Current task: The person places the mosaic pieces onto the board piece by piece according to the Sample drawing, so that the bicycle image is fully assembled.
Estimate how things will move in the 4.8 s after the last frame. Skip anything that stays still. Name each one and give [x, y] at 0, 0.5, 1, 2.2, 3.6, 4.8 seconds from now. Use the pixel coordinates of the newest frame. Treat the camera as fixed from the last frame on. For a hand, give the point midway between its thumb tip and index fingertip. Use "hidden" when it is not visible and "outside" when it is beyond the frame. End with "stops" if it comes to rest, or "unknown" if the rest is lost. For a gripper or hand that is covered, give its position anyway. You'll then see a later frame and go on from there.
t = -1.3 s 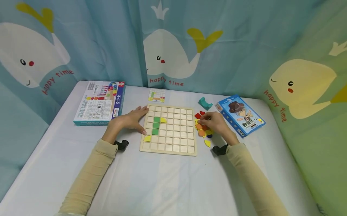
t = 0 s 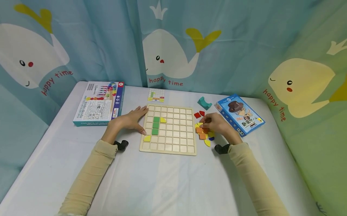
yellow quarter-circle mosaic piece: [200, 124] [202, 125] [202, 124] [186, 126] [157, 136] [154, 139]
right hand: [208, 125] [209, 126] [209, 125] [191, 128] [162, 137] [163, 137]

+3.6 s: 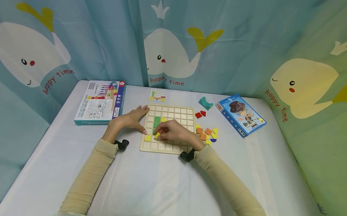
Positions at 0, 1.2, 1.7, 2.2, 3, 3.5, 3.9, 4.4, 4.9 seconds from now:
yellow quarter-circle mosaic piece: [198, 127] [198, 127] [198, 127] [198, 127] [198, 127] [198, 126] [198, 127] [196, 126] [183, 129]
right hand: [163, 137] [164, 137] [179, 136] [196, 131] [206, 125] [204, 127] [204, 127] [202, 126] [190, 128]

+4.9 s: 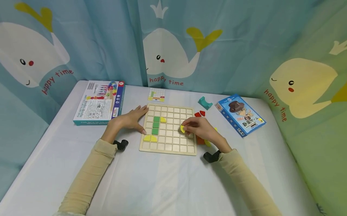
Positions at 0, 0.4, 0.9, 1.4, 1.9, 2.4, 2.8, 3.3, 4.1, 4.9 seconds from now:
yellow quarter-circle mosaic piece: [183, 129] [172, 131] [159, 137] [148, 142] [145, 145] [144, 144] [145, 143] stops
right hand: [189, 128] [179, 130] [166, 136] [156, 141] [153, 144] [151, 146] [151, 145] [152, 143] [178, 139] [204, 141]

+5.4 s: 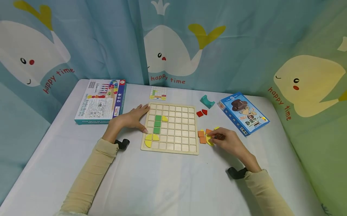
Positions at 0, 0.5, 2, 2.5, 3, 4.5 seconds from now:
yellow quarter-circle mosaic piece: [209, 142] [209, 142] [209, 141] [203, 140] [186, 141] [155, 144]
right hand: [217, 139] [216, 138] [216, 143] [210, 141] [193, 140] [162, 144]

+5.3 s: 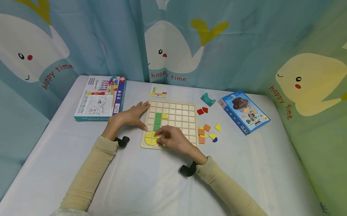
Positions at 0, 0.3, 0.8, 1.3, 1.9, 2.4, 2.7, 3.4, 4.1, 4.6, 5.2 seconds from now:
orange square mosaic piece: [201, 132] [201, 132] [201, 132] [201, 132] [201, 132] [202, 132] [202, 132] [196, 130] [179, 132] [168, 135] [163, 136]
right hand: [163, 138] [166, 138] [184, 138] [208, 137] [215, 137] [209, 133] [209, 132] [202, 132] [185, 133] [174, 136] [169, 138]

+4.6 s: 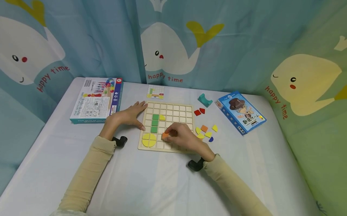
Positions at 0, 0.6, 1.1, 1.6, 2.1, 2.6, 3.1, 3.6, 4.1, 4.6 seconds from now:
right hand: [171, 137] [167, 139] [166, 138] [182, 135] [201, 133] [213, 130] [211, 130] [211, 131] [211, 132] [206, 132]

